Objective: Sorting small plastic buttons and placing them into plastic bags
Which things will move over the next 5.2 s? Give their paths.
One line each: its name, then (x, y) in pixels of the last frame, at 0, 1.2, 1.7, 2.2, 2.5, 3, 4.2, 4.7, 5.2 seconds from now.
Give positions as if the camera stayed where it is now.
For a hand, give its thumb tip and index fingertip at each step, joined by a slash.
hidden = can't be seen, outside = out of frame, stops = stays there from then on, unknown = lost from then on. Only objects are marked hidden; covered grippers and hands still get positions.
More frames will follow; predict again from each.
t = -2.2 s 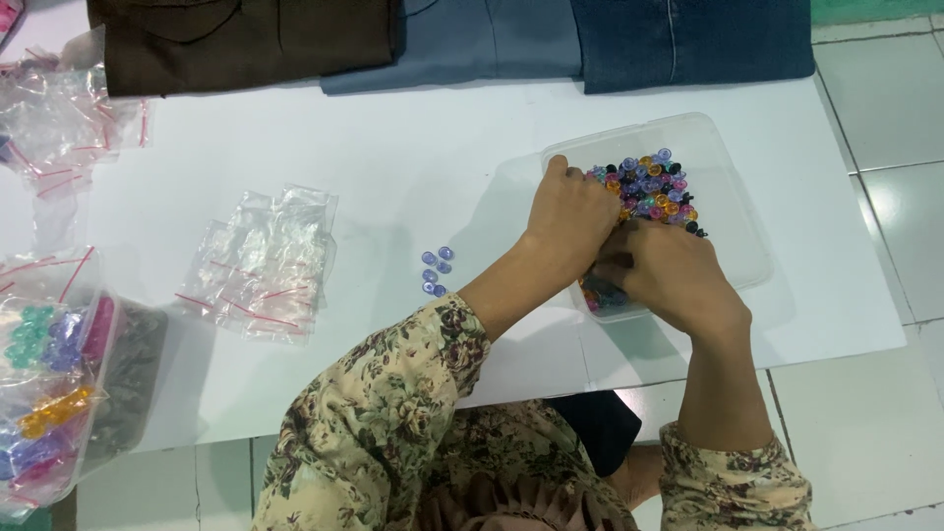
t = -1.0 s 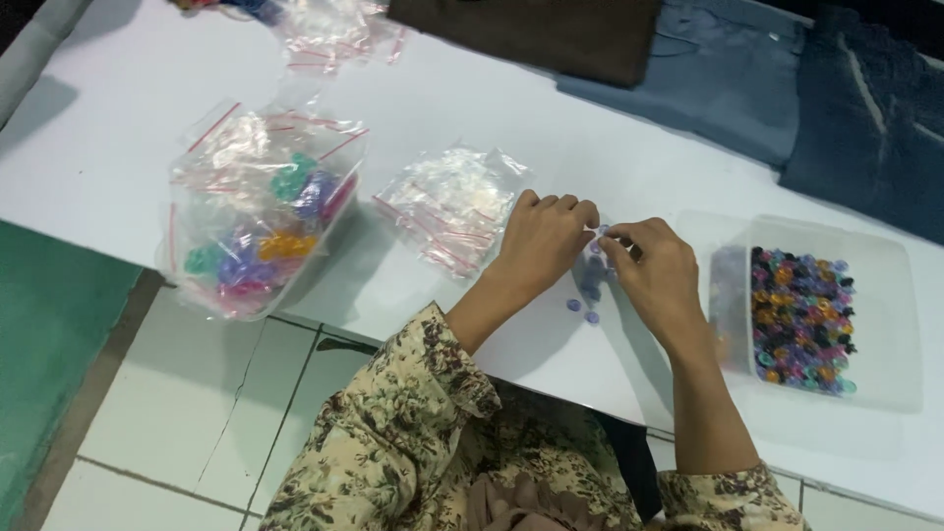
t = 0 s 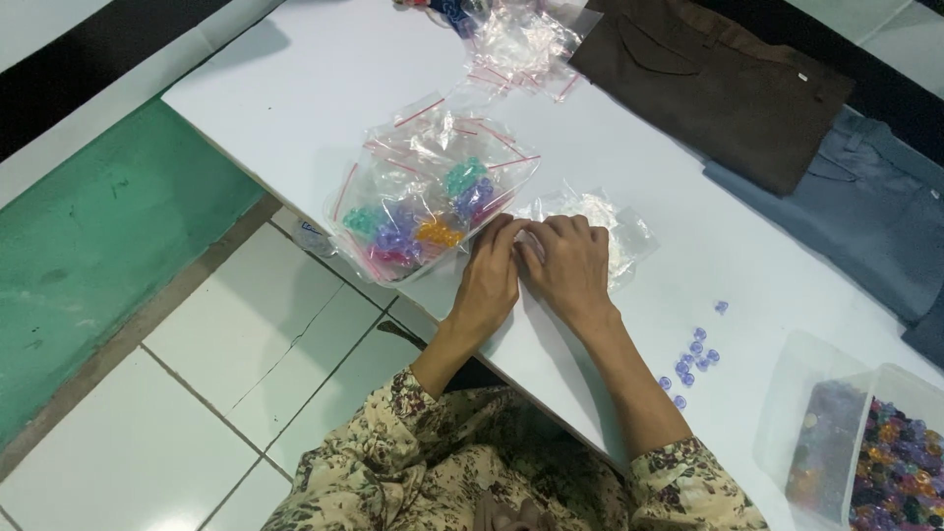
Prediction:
small clear zip bag: hidden (779, 284) (760, 290) (757, 301) (749, 278) (751, 284) (744, 299) stops
left hand: (509, 254)/(528, 219) (754, 283)/(753, 276) (735, 293)/(734, 287) (751, 331)/(774, 284) (749, 312)/(762, 261) (746, 313)/(762, 262) (739, 323)/(752, 275) (740, 321)/(753, 273) (736, 315)/(750, 270)
right hand: (522, 245)/(528, 228) (807, 302)/(819, 289) (753, 299)/(761, 298) (760, 312)/(751, 304) (794, 308)/(794, 290) (723, 313)/(722, 316) (766, 309)/(777, 297) (778, 308)/(786, 298) (711, 347)/(704, 333)

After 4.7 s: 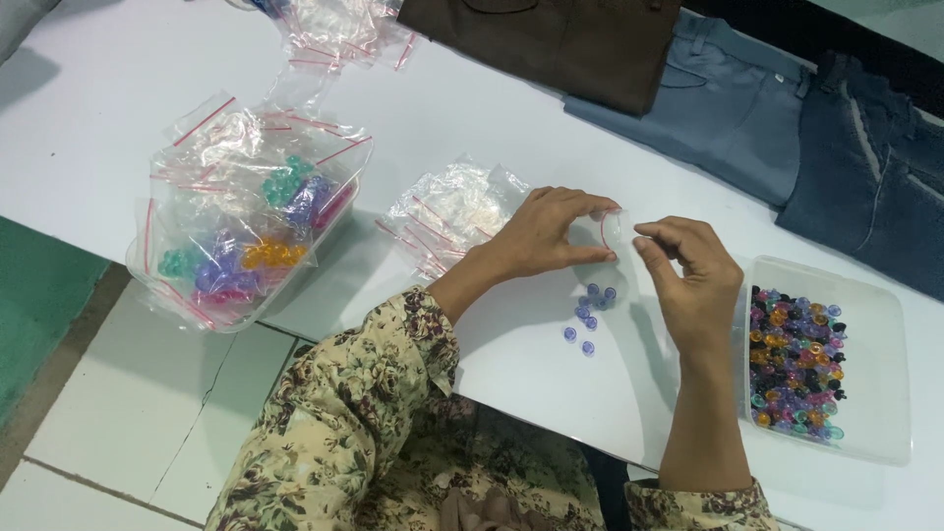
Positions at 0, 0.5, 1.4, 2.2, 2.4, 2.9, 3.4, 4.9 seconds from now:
right hand: (637, 236)/(641, 224) (595, 290)/(587, 276) (639, 251)/(639, 240) (635, 236)/(637, 222) (634, 236)/(635, 223) (597, 314)/(576, 294) (617, 293)/(604, 272) (581, 323)/(573, 298)

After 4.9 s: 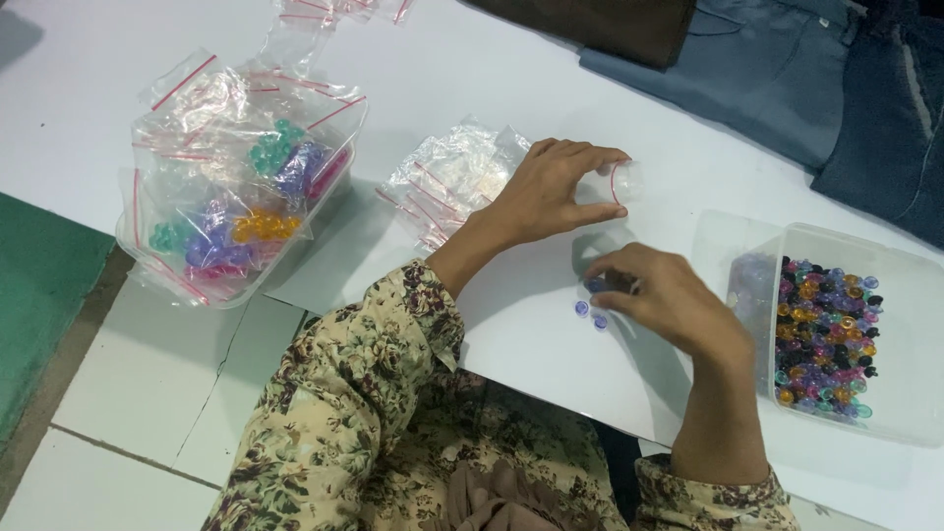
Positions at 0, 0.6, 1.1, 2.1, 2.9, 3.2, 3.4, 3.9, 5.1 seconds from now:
small clear zip bag: (624, 183) (627, 193) (633, 209) (625, 193) (632, 209) (633, 211) (633, 215) (619, 196) (671, 195)
purple plastic button: (594, 285) (625, 252) (654, 221) hidden hidden hidden hidden hidden hidden
left hand: (624, 211)/(625, 155) (623, 220)/(627, 166) (632, 239)/(640, 182) (625, 221)/(628, 166) (626, 237)/(635, 181) (627, 240)/(637, 184) (629, 242)/(638, 186) (628, 177)/(660, 184) (637, 228)/(637, 218)
right hand: (594, 297)/(585, 270) (630, 263)/(623, 242) (651, 228)/(651, 213) (580, 330)/(567, 295) (654, 230)/(648, 212) (647, 227)/(642, 209) (652, 216)/(648, 203) (676, 211)/(680, 188) (652, 203)/(657, 197)

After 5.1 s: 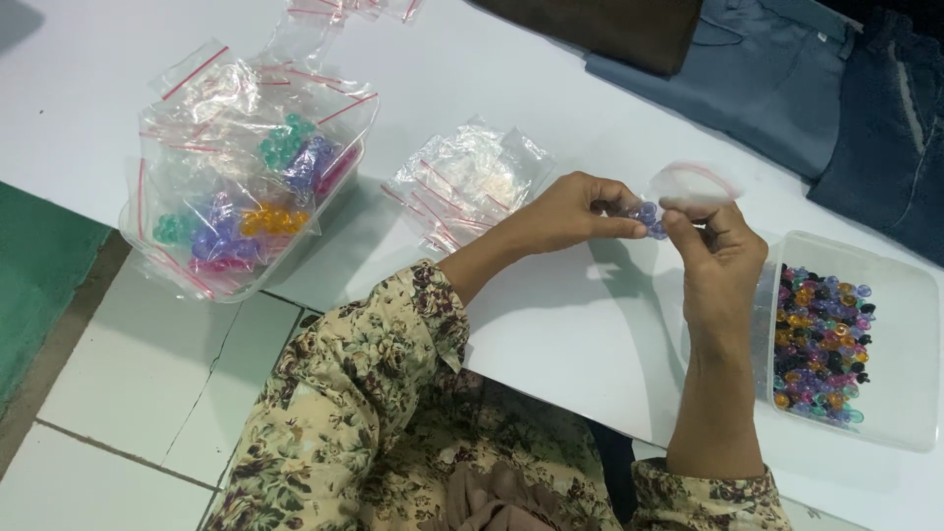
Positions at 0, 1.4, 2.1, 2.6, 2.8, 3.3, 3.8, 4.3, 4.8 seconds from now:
small clear zip bag: (677, 202) (665, 187) (676, 213) (649, 219) (624, 228) (632, 226) (622, 213) (392, 71) (289, 107)
left hand: (643, 233)/(642, 223) (644, 200)/(644, 205) (654, 225)/(629, 240) (648, 199)/(657, 187) (649, 198)/(649, 204) (645, 204)/(647, 204) (608, 165)/(622, 140) (174, 153)/(153, 120) (88, 186)/(45, 148)
right hand: (659, 209)/(663, 203) (640, 207)/(652, 201) (691, 199)/(691, 204) (651, 206)/(650, 211) (656, 211)/(656, 207) (672, 206)/(677, 203) (605, 233)/(601, 223) (351, 97)/(348, 79) (339, 235)/(304, 181)

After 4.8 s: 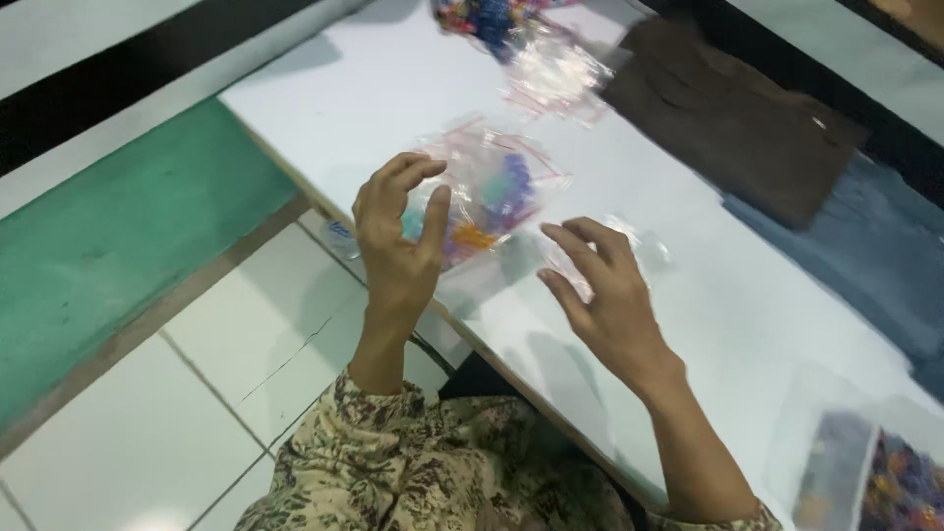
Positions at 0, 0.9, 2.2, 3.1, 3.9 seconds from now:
left hand: (443, 191)/(440, 164) (852, 472)/(860, 452) (836, 477)/(840, 494) (895, 468)/(889, 479) (758, 362)/(764, 360)
right hand: (545, 271)/(545, 228) (928, 520)/(940, 489) outside (928, 515)/(928, 492) (799, 408)/(807, 389)

